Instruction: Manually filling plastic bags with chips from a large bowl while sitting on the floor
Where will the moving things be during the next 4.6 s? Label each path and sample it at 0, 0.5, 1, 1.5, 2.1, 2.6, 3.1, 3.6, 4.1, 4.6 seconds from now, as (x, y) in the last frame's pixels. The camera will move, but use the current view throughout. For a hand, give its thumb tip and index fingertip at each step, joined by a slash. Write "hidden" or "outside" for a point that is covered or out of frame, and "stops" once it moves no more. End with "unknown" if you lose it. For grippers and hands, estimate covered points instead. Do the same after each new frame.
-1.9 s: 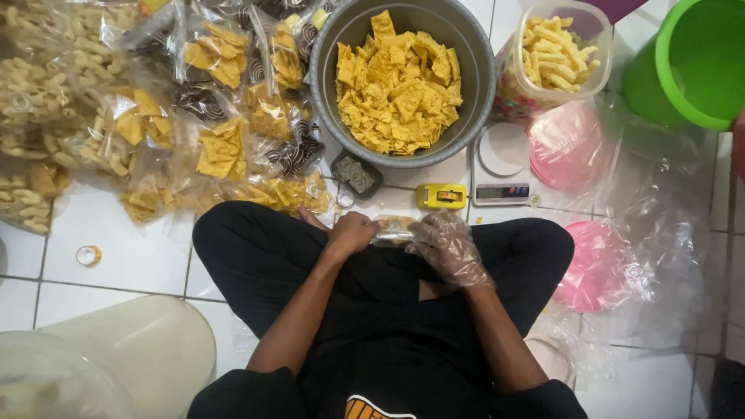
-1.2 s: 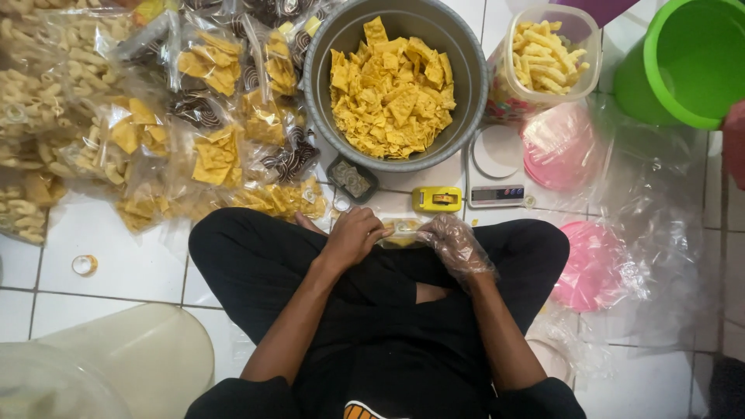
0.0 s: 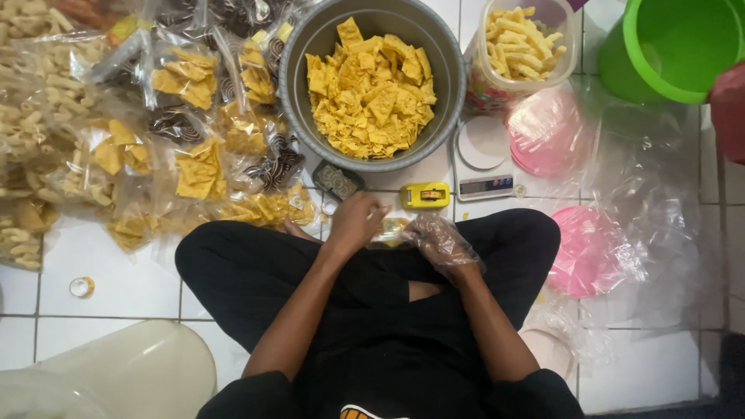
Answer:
left hand: (387, 210)/(379, 211) (412, 198)/(410, 200) (411, 201)/(405, 203) (396, 201)/(393, 201) (383, 197)/(386, 198) (376, 188)/(367, 193) (395, 205)/(400, 191) (401, 203)/(396, 202) stops

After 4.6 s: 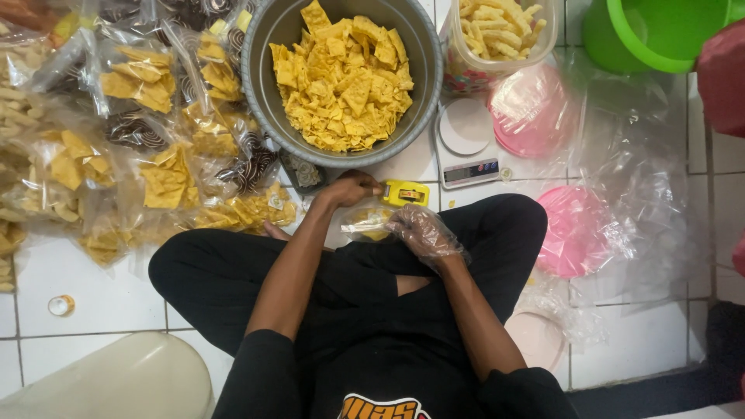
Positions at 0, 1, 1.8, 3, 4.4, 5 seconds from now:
left hand: (379, 193)/(378, 192) (378, 188)/(380, 186) (384, 193)/(391, 173) (396, 197)/(423, 156) (385, 233)/(394, 219) (387, 244)/(396, 234)

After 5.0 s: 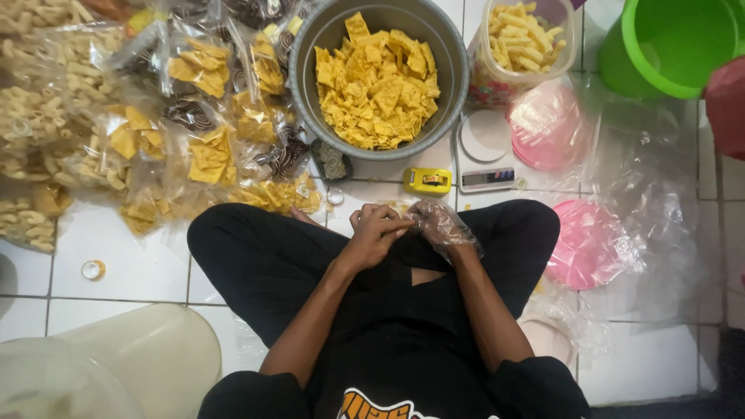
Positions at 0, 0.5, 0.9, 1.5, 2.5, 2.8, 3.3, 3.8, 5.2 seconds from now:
small clear bag of yellow chips: (399, 216) (399, 218) (397, 215) (397, 215) (396, 215) (396, 216) (398, 218) (398, 215) (186, 145)
left hand: (404, 233)/(413, 225) (404, 226)/(411, 213) (400, 222)/(400, 195) (395, 222)/(399, 197) (387, 228)/(393, 207) (388, 229)/(396, 204) (395, 231)/(402, 204) (398, 228)/(402, 196) (168, 162)/(150, 171)
right hand: (409, 217)/(410, 214) (410, 213)/(409, 212) (410, 214)/(408, 211) (408, 213)/(408, 210) (409, 214)/(409, 210) (409, 214)/(409, 211) (408, 217)/(407, 212) (408, 206)/(410, 196) (577, 201)/(576, 192)

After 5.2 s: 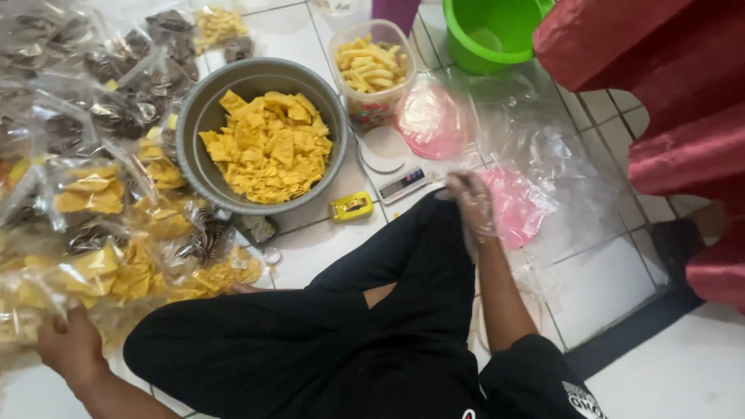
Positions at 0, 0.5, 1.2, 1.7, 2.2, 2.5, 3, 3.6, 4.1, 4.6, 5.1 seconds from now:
empty clear plastic bag: hidden hidden (502, 175) (276, 237) (268, 259) (277, 265) (277, 255) (285, 241) (281, 248) (307, 230) (277, 275)
left hand: (69, 304)/(53, 320) (41, 324)/(66, 324) (238, 271)/(239, 248) (272, 259)/(288, 259) (282, 267)/(289, 290) (269, 276)/(285, 287) (289, 275)/(289, 281) (316, 267)/(311, 279) (350, 281)/(342, 283) (364, 303)/(359, 305) (293, 274)/(257, 267)
right hand: (449, 182)/(448, 175) (532, 213)/(560, 214) (480, 181)/(490, 174) (305, 289)/(308, 283) (289, 284)/(283, 256) (303, 267)/(303, 254) (276, 293)/(277, 257) (321, 273)/(294, 258) (335, 253)/(306, 229) (312, 240)/(300, 222) (316, 266)/(300, 260)

